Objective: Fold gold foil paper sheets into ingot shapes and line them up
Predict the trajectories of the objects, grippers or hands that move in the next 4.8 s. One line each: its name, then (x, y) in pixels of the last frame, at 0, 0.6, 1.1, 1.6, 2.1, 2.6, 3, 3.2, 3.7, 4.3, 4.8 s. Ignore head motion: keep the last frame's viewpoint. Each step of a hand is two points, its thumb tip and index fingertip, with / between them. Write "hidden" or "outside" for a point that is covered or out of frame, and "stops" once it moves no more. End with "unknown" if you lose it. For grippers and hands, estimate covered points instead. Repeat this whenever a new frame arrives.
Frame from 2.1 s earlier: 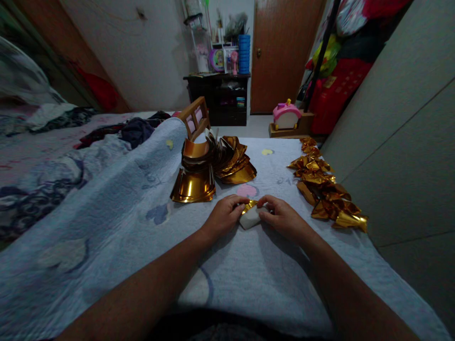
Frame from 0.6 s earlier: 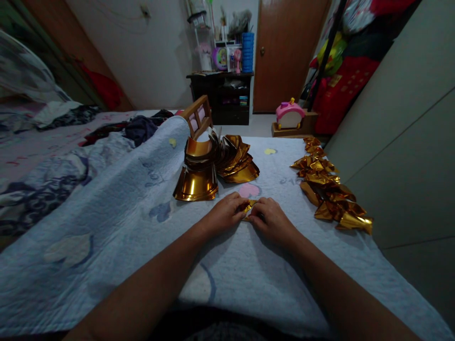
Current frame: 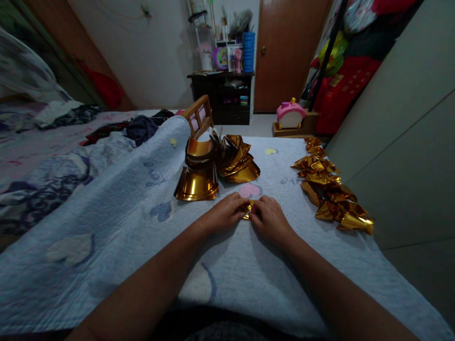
small folded gold foil paper: (248, 210) (249, 210) (249, 210) (249, 210) (247, 210) (250, 211) (253, 211) (253, 210) (256, 209) (258, 200) (258, 199)
left hand: (245, 213)/(254, 211) (246, 215)/(254, 213) (246, 217)/(252, 215) (245, 217)/(251, 215) (246, 217)/(248, 216) (245, 218)/(250, 214) (245, 218)/(254, 212) (243, 218)/(253, 211) (247, 220)/(252, 212) (255, 210)/(248, 204) (255, 207)/(249, 204)
right hand: (252, 213)/(251, 214) (252, 213)/(251, 215) (252, 212)/(251, 213) (253, 212)/(252, 212) (251, 213)/(250, 211) (252, 215)/(252, 206) (263, 215)/(258, 202) (266, 210)/(264, 203) (258, 213)/(263, 204) (257, 206)/(267, 189) (252, 209)/(254, 201)

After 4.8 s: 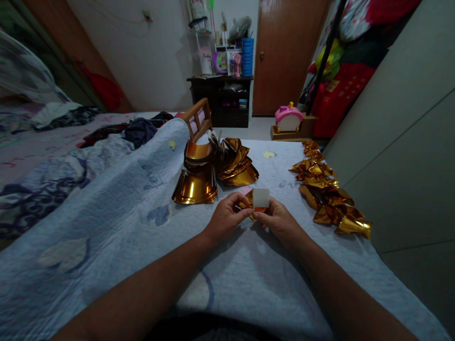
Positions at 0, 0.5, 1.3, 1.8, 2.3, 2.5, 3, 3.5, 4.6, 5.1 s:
small folded gold foil paper: (257, 203) (257, 213) stops
left hand: (254, 211)/(248, 207) (254, 221)/(256, 212) (255, 223)/(256, 223) stops
right hand: (251, 213)/(253, 205) (258, 215)/(259, 201) (260, 214)/(258, 199) (262, 209)/(260, 206) (259, 211)/(253, 211) (258, 211)/(253, 212) (257, 213)/(252, 215) (259, 214)/(253, 217) (258, 212)/(250, 212) (258, 213)/(252, 212)

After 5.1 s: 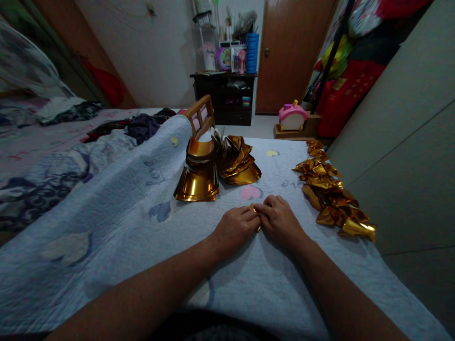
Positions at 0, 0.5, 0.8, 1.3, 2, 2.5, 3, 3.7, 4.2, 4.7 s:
left hand: (259, 224)/(258, 225) (260, 226)/(261, 224) (259, 227)/(259, 224) (260, 225)/(263, 220) (259, 227)/(262, 220) (263, 234)/(264, 222) (263, 233)/(259, 223) (258, 228)/(258, 224) (250, 222)/(251, 225) (252, 220)/(255, 219)
right hand: (259, 213)/(253, 212) (266, 217)/(257, 214) (273, 220)/(261, 217) (268, 215)/(258, 210) (274, 218)/(260, 216) (272, 219)/(266, 217) (264, 222)/(260, 222) (266, 220)/(263, 221) (265, 222)/(255, 213) (264, 216)/(259, 218)

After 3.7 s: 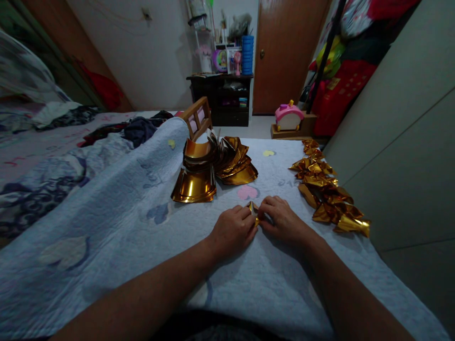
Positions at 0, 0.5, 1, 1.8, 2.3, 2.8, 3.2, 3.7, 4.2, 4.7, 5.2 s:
left hand: (256, 227)/(255, 224) (247, 221)/(249, 224) (250, 219)/(252, 219) (248, 218)/(249, 218) (246, 213)/(245, 216) (246, 211)/(243, 216) (248, 214)/(245, 218) (248, 215)/(247, 217) (246, 216)/(246, 218) (254, 213)/(252, 211) (255, 212)/(249, 219)
right hand: (263, 219)/(260, 220) (262, 220)/(252, 212) (261, 215)/(256, 217) (260, 216)/(254, 218) (258, 212)/(256, 215) (258, 211)/(259, 215) (258, 209)/(259, 213) (260, 212)/(258, 212) (260, 212)/(259, 212) (257, 211)/(257, 213) (255, 212)/(261, 218)

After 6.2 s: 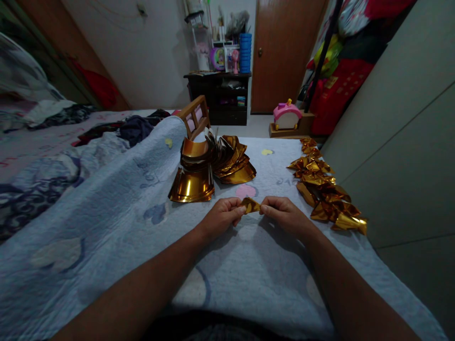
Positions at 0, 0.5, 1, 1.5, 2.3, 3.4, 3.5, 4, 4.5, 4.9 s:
small folded gold foil paper: (251, 206) (253, 205) (255, 205) (252, 203) (251, 204) (250, 209) (250, 209) (248, 210) (249, 214) (252, 221)
left hand: (248, 209)/(243, 216) (254, 212)/(247, 217) (254, 215)/(243, 222) (248, 212)/(238, 221) (250, 211)/(244, 211) (249, 209)/(251, 206) (248, 209)/(251, 206) (248, 213)/(251, 210) (247, 215)/(255, 206) (248, 225)/(250, 215)
right hand: (259, 208)/(263, 217) (252, 211)/(256, 215) (252, 213)/(255, 215) (262, 205)/(264, 210) (256, 205)/(258, 202) (253, 214)/(256, 211) (252, 215)/(255, 211) (254, 212)/(255, 214) (253, 215)/(255, 219) (254, 218)/(252, 217)

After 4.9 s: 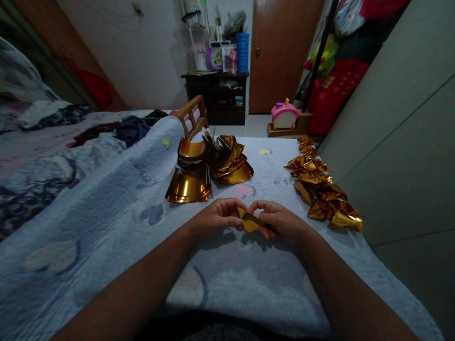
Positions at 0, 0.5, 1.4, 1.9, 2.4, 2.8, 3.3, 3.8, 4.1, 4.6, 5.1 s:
small folded gold foil paper: (249, 221) (247, 207) (248, 211) (248, 208) (248, 209) (248, 212) stops
left hand: (245, 224)/(247, 214) (239, 210)/(239, 204) (241, 214)/(243, 209) (241, 212)/(243, 209) (241, 212)/(239, 213) (241, 213)/(240, 212) (241, 211)/(241, 210) (243, 212)/(241, 210) (244, 212)/(241, 211) (243, 213)/(242, 213) (243, 213)/(239, 209)
right hand: (251, 217)/(250, 216) (255, 215)/(253, 207) (257, 217)/(256, 213) (258, 213)/(257, 213) (257, 213)/(258, 210) (256, 217)/(257, 215) (255, 216)/(256, 214) (253, 216)/(256, 212) (254, 217)/(256, 212) (254, 218)/(257, 213) (254, 215)/(255, 208)

